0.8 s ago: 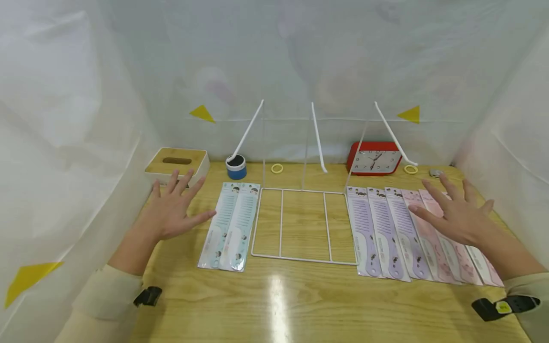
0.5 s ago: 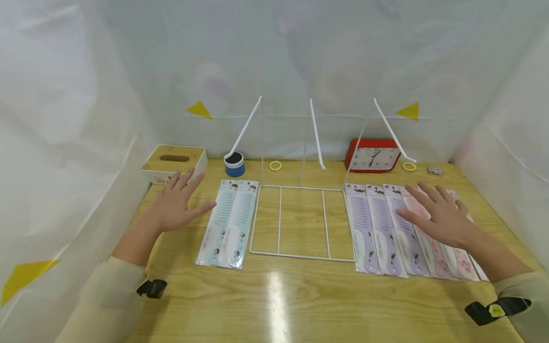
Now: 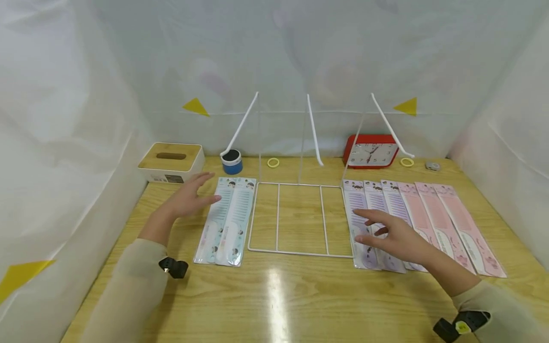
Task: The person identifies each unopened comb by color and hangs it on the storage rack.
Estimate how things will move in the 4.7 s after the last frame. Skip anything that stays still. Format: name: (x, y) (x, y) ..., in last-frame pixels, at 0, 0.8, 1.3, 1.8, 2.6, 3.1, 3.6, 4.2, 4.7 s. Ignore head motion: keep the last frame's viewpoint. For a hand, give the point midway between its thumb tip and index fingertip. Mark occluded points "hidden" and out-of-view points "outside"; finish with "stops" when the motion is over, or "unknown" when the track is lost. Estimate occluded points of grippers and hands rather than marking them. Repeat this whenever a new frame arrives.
light blue packaged comb: (214, 221) (214, 221) (214, 220) (216, 220) (210, 223) (212, 219) (223, 212) (229, 198) (247, 161)
left hand: (219, 185) (227, 184) (224, 184) (220, 184) (206, 176) (203, 173) (201, 167) (214, 151) (235, 120)
right hand: (358, 225) (354, 242) stops

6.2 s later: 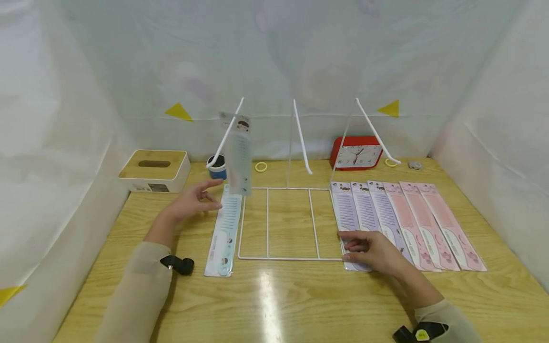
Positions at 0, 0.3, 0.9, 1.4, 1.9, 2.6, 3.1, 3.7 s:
light blue packaged comb: (226, 229) (226, 229) (224, 243) (221, 258) (226, 236) (227, 220) (237, 190) (242, 166)
left hand: (224, 194) (227, 195) (226, 203) (220, 204) (206, 198) (210, 168) (224, 145) (230, 126)

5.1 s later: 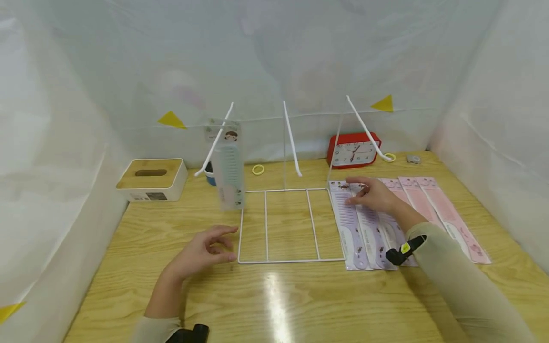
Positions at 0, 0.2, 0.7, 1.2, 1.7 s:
right hand: (348, 191) (346, 189) (344, 191) (343, 188) (351, 176)

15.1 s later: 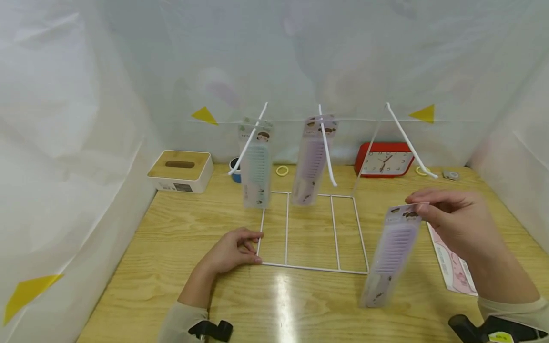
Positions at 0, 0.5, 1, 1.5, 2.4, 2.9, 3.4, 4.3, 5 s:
purple packaged comb: (392, 254) (342, 233) (326, 220) (329, 227) (318, 179) (308, 173) (316, 174) stops
right hand: (418, 206) (370, 202) (340, 183) (343, 181) (333, 142) (337, 140) (356, 174) (412, 195) (426, 198)

